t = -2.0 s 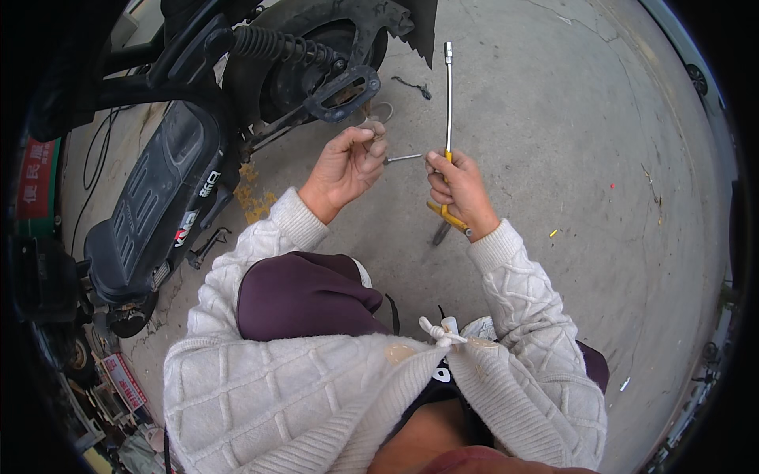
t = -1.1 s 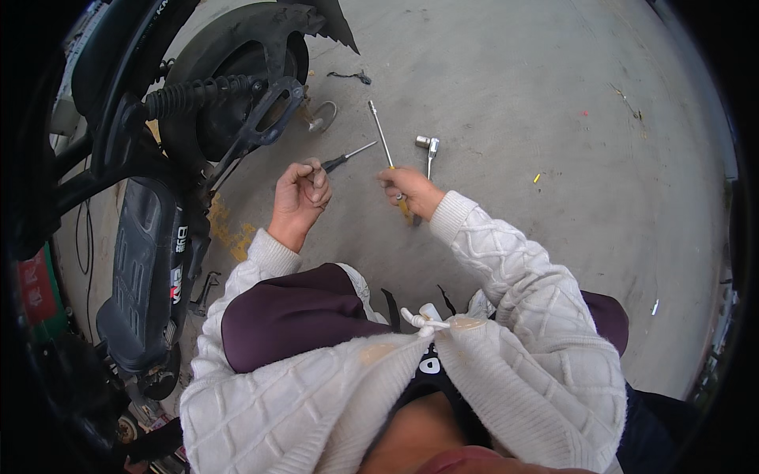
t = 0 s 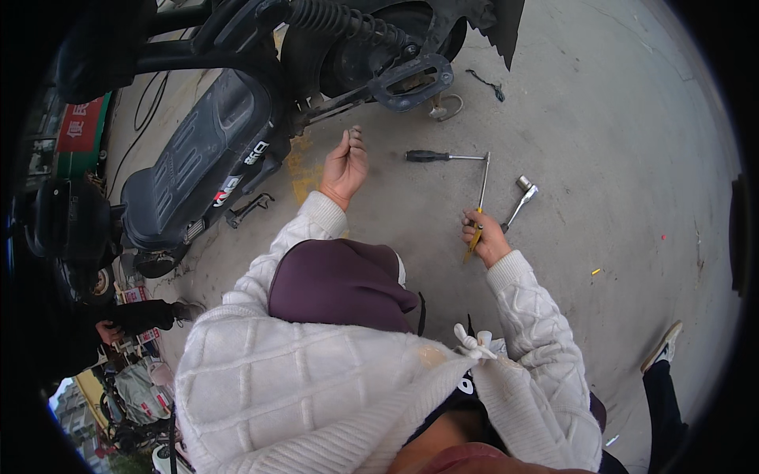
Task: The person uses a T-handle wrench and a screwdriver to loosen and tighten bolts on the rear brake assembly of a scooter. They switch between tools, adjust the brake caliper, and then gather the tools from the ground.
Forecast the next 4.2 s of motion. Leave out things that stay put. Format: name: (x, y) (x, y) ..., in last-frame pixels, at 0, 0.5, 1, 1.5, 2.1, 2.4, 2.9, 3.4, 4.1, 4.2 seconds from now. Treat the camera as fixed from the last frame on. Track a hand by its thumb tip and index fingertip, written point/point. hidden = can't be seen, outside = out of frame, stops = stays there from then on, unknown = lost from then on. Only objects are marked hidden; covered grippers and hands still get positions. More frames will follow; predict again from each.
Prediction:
yellow T-handle socket wrench: (480, 206) (478, 208) (474, 219) (469, 228) (462, 230) (461, 233) (466, 233) (467, 227) (421, 188) (416, 181)
black-handled screwdriver: (446, 156) (446, 156) (446, 156) (446, 156) (449, 157) (449, 155) (447, 188) (469, 195) stops
left hand: (342, 132)/(352, 128) (326, 136)/(339, 132) (407, 197)/(404, 198) (387, 156)/(391, 162) (415, 169)/(419, 149) (419, 166)/(420, 151) (441, 212)/(432, 214) (422, 209)/(419, 211) (400, 122)/(412, 130) (390, 105)/(406, 112)
right hand: (467, 212)/(469, 214) (464, 214)/(467, 216) (462, 223)/(464, 228) (459, 243)/(460, 243) (454, 247)/(460, 245) (457, 249)/(461, 251) (464, 249)/(467, 252) (464, 245)/(471, 243) (438, 220)/(433, 214) (440, 232)/(434, 212)

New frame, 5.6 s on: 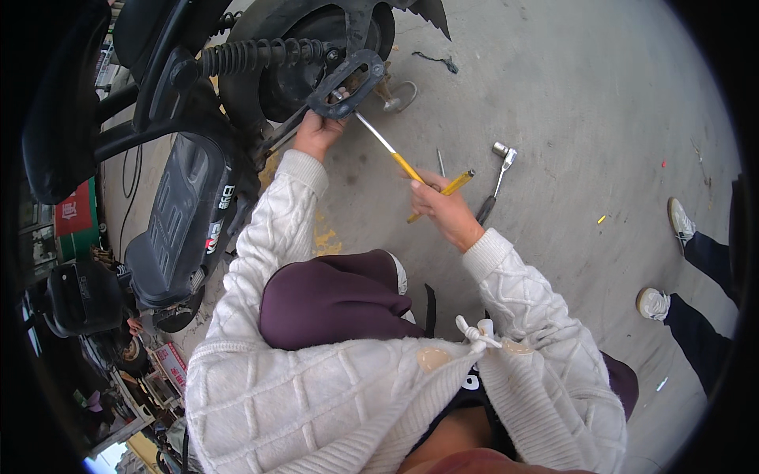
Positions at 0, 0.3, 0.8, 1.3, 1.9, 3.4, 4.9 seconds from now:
yellow T-handle socket wrench: (395, 155) (399, 150) (411, 133) (393, 157) (389, 159) (490, 174) (491, 175)
left hand: (324, 93)/(333, 88) (328, 92)/(335, 86) (328, 93)/(338, 86) (358, 119)/(368, 123) (464, 180)/(449, 203) (435, 218)/(439, 222) (415, 395)/(390, 361)
right hand: (414, 184)/(401, 176) (425, 174)/(403, 172) (435, 159)/(419, 156) (406, 189)/(397, 177) (410, 191)/(408, 166) (500, 213)/(500, 180) (470, 290)/(461, 276)

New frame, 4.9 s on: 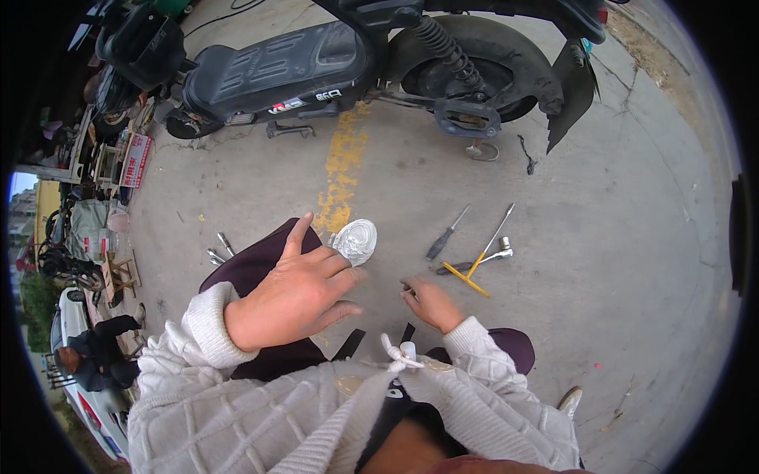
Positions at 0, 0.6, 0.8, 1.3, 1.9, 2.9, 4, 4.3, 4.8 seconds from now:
black-handled screwdriver: (448, 232) (448, 232) (448, 232) (448, 232) (448, 232) (448, 232) (461, 231) (446, 217) (444, 218)
small silver screw: hidden hidden hidden hidden hidden (53, 197) (447, 179) (453, 160) (453, 167)
left hand: (352, 313)/(360, 280) (322, 306)/(330, 280) (322, 288)/(329, 264) (306, 283)/(318, 256) (299, 292)/(300, 260) (50, 205)/(52, 199) (442, 172)/(448, 176) (448, 153)/(454, 153) (450, 158)/(454, 159)
right hand: (408, 300)/(411, 287) (431, 282)/(434, 273) (442, 280)/(444, 272) (478, 288)/(477, 283) (478, 276)/(477, 277) (482, 257)/(481, 259) (445, 237)/(458, 228) (433, 237)/(450, 227) (432, 242)/(450, 231)

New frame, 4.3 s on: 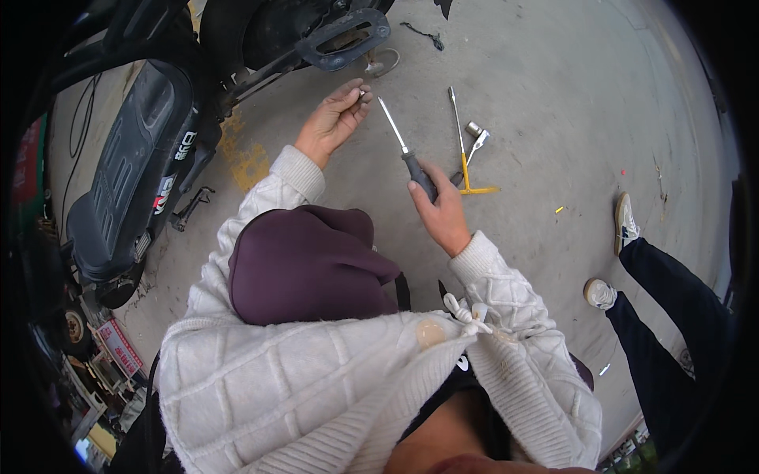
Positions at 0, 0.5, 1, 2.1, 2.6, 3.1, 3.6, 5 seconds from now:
black-handled screwdriver: (408, 155) (408, 158) (409, 157) (412, 137) (410, 106) (384, 82) (382, 76) (382, 69)
small silver screw: (363, 92) (369, 100) (368, 96) (379, 73) (383, 49) (366, 42) hidden hidden
left hand: (352, 91)/(358, 85) (358, 94)/(363, 92) (358, 89)/(364, 87) (353, 72)/(371, 68) (312, 48)/(333, 50) (298, 48)/(316, 44) stops
right hand: (413, 187)/(419, 161) (418, 192)/(424, 165) (430, 175)/(415, 172) (419, 160)/(417, 144) (416, 125)/(414, 116) (386, 100)/(385, 92) (385, 93)/(382, 87) (382, 83)/(380, 78)

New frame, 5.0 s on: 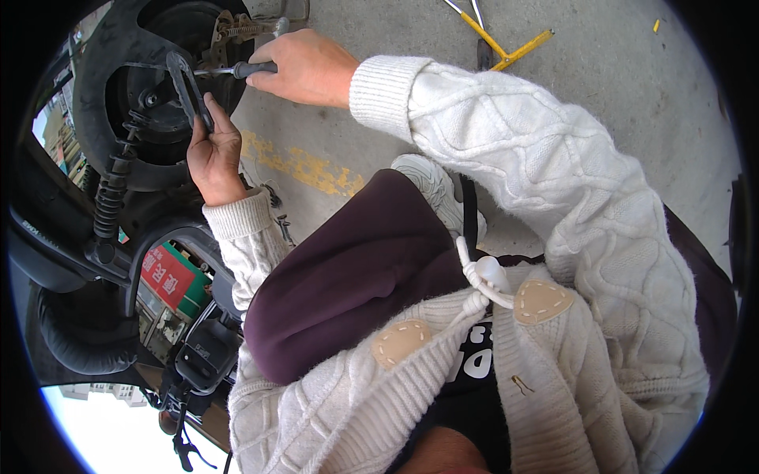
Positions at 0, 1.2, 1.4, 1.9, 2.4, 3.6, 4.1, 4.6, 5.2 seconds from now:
black-handled screwdriver: (238, 71) (233, 82) (234, 79) (255, 70) (274, 66) (266, 49) (263, 57) (255, 57) (260, 51)
left hand: (195, 117)/(201, 100) (204, 115)/(209, 105) (206, 109)/(218, 105) (207, 108)/(223, 100) (188, 97)/(188, 75) (150, 52)/(153, 46) (180, 45)/(166, 32) (226, 98)/(243, 89) (210, 102)/(214, 83)
right hand: (254, 80)/(260, 65) (247, 96)/(261, 87) (247, 92)/(257, 73) (267, 86)/(271, 62) (272, 83)/(280, 61) (292, 69)/(294, 47) (276, 70)/(268, 45) (275, 70)/(263, 49) (270, 61)/(279, 44)

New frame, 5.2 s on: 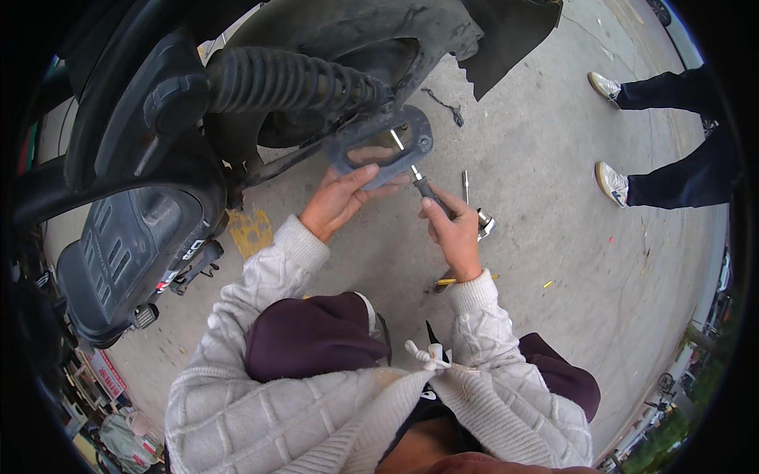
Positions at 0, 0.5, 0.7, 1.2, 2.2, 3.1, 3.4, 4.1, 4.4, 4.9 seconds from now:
left hand: (372, 163)/(385, 155) (401, 186)/(408, 166) (420, 190)/(431, 179) (418, 186)/(428, 183) (407, 178)/(416, 168) (369, 155)/(389, 155) stops
right hand: (428, 200)/(425, 188) (440, 191)/(416, 192) (429, 197)/(421, 189) (437, 193)/(419, 200) (417, 219)/(434, 194) (423, 214)/(431, 195) (421, 215)/(437, 192) (422, 213)/(433, 192) (435, 207)/(423, 196) (422, 212)/(437, 190)

